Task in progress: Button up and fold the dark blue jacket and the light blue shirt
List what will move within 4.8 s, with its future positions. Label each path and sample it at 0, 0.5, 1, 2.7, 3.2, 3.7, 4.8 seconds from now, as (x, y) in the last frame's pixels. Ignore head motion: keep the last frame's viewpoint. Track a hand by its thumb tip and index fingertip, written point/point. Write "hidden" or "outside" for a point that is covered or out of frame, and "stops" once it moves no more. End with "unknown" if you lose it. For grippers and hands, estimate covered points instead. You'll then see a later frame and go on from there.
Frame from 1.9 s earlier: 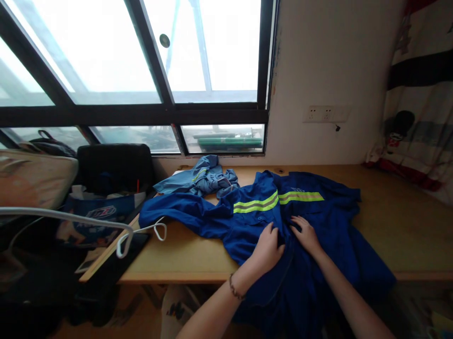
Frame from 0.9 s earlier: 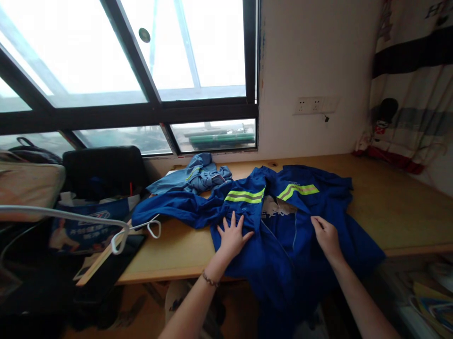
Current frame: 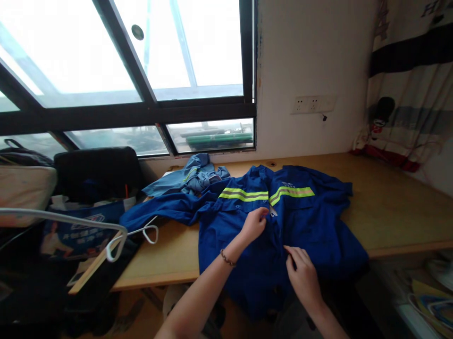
left hand: (264, 220)/(271, 212) (263, 213)/(263, 205) (259, 212)/(259, 204) (259, 198)/(257, 198) (258, 198)/(257, 197) (261, 199)/(261, 201) (259, 198)/(257, 200)
right hand: (291, 258)/(283, 249) (274, 211)/(273, 208) (291, 188)/(285, 191) (270, 195)/(264, 195) (266, 197)/(262, 196) (261, 201)/(262, 202) (260, 202)/(259, 201)

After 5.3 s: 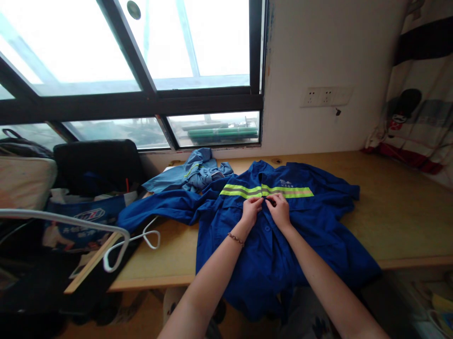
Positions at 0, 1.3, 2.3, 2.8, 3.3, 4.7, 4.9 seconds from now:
left hand: (264, 199)/(262, 200) (263, 190)/(261, 186) (263, 215)/(263, 213) (265, 211)/(262, 211) (266, 208)/(265, 212) (264, 212)/(259, 205) (263, 211)/(261, 203)
right hand: (269, 200)/(267, 199) (270, 219)/(268, 213) (275, 210)/(269, 207) (270, 211)/(267, 209) (268, 214)/(269, 214) (266, 215)/(266, 206) (267, 227)/(269, 217)

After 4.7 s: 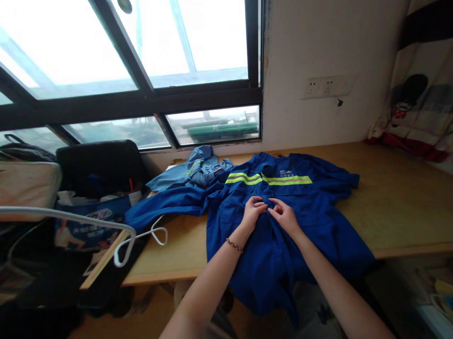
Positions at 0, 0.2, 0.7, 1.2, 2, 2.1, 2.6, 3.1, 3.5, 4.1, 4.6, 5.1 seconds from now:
left hand: (268, 207)/(262, 200) (267, 205)/(264, 198) (265, 197)/(267, 183) (270, 213)/(273, 207) (271, 213)/(267, 211) (270, 211)/(266, 208) (271, 211)/(270, 208) (272, 212)/(271, 209) (273, 212)/(272, 210) (272, 211)/(267, 212) (270, 213)/(264, 206) (274, 214)/(269, 204)
right hand: (270, 209)/(269, 200) (271, 221)/(272, 211) (272, 214)/(274, 212) (281, 209)/(281, 203) (278, 211)/(274, 208) (283, 207)/(280, 204) (277, 209)/(274, 206) (278, 207)/(273, 207) (278, 208)/(275, 209) (273, 215)/(271, 214) (271, 213)/(273, 211) (274, 209)/(276, 217)

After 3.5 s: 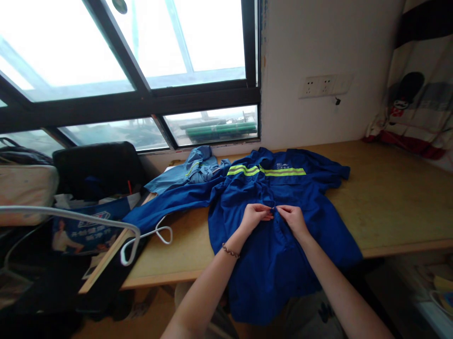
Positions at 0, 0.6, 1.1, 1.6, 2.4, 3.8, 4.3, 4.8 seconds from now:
dark blue jacket with reflective stripes: (273, 215) (273, 214) (274, 214) (273, 214) (275, 206) (276, 202) stops
left hand: (272, 212)/(272, 210) (271, 211)/(267, 212) (270, 213)/(263, 206) (274, 214)/(268, 204) (267, 203)/(264, 189) (281, 222)/(275, 221) (276, 216)/(273, 215) (275, 214)/(272, 213)
right hand: (277, 208)/(274, 208) (273, 214)/(271, 214) (271, 213)/(273, 211) (274, 209)/(276, 216) (285, 205)/(284, 193) (285, 216)/(287, 216) (278, 226)/(278, 225) (284, 216)/(280, 211)

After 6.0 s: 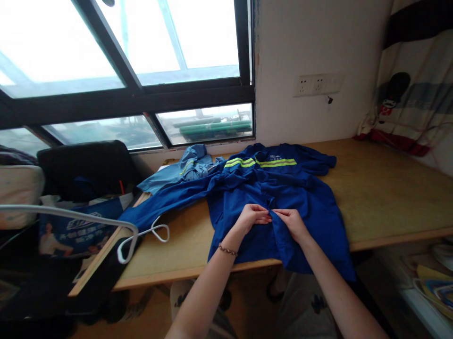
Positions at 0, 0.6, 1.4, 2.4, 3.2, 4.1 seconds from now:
left hand: (270, 213)/(268, 213) (267, 211)/(263, 207) (268, 216)/(265, 204) (268, 222)/(270, 202) (279, 228)/(272, 198) (271, 204)/(271, 191)
right hand: (274, 213)/(272, 210) (268, 221)/(269, 209) (271, 214)/(268, 209) (255, 254)/(261, 244) (286, 225)/(285, 223) unknown

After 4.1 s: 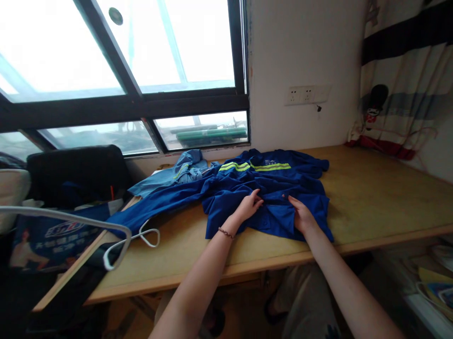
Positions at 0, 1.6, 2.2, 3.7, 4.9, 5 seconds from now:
left hand: (264, 202)/(265, 189) (252, 200)/(248, 201) (252, 201)/(249, 200) (253, 202)/(250, 203) (250, 210)/(249, 201) (250, 211)/(250, 201)

